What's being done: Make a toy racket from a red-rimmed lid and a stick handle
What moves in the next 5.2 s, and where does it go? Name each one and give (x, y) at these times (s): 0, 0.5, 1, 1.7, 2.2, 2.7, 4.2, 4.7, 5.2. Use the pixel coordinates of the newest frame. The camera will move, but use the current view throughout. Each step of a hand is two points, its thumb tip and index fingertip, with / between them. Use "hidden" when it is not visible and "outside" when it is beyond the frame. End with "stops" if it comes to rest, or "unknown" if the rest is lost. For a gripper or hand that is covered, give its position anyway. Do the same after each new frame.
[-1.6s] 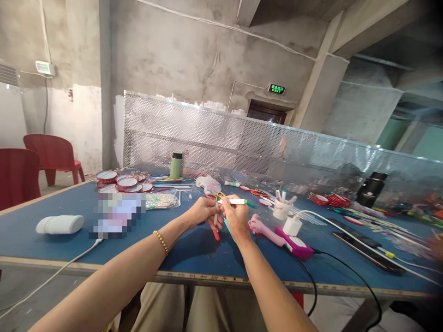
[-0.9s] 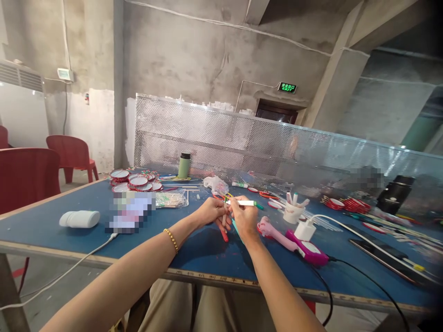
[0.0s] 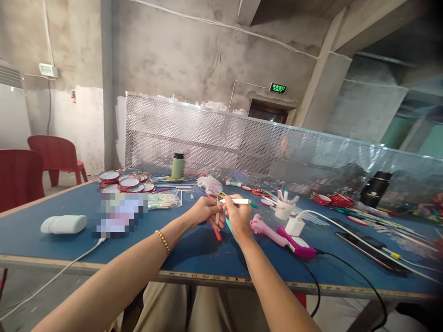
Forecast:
white marker with green end: (237, 201) (236, 202) (236, 202) (237, 201) (243, 206) hidden hidden (251, 228) (251, 228)
red marker: (217, 231) (217, 231) (217, 231) (217, 231) (217, 231) (217, 231) (234, 196) stops
small wooden stick: (218, 214) (218, 214) (218, 214) (217, 214) (211, 204) (210, 202) (214, 206) (216, 210) (217, 210)
left hand: (229, 208)/(225, 214) (230, 209)/(225, 215) (230, 209)/(223, 216) (229, 208)/(221, 215) (218, 201)/(215, 204) (217, 199)/(216, 201) (221, 203)/(220, 207) (227, 208)/(223, 213) (226, 208)/(224, 214)
right hand: (227, 197)/(225, 201) (225, 197)/(224, 202) (226, 198)/(224, 202) (229, 198)/(227, 202) (243, 205)/(234, 200) (231, 215)/(227, 219) (224, 190)/(225, 198) stops

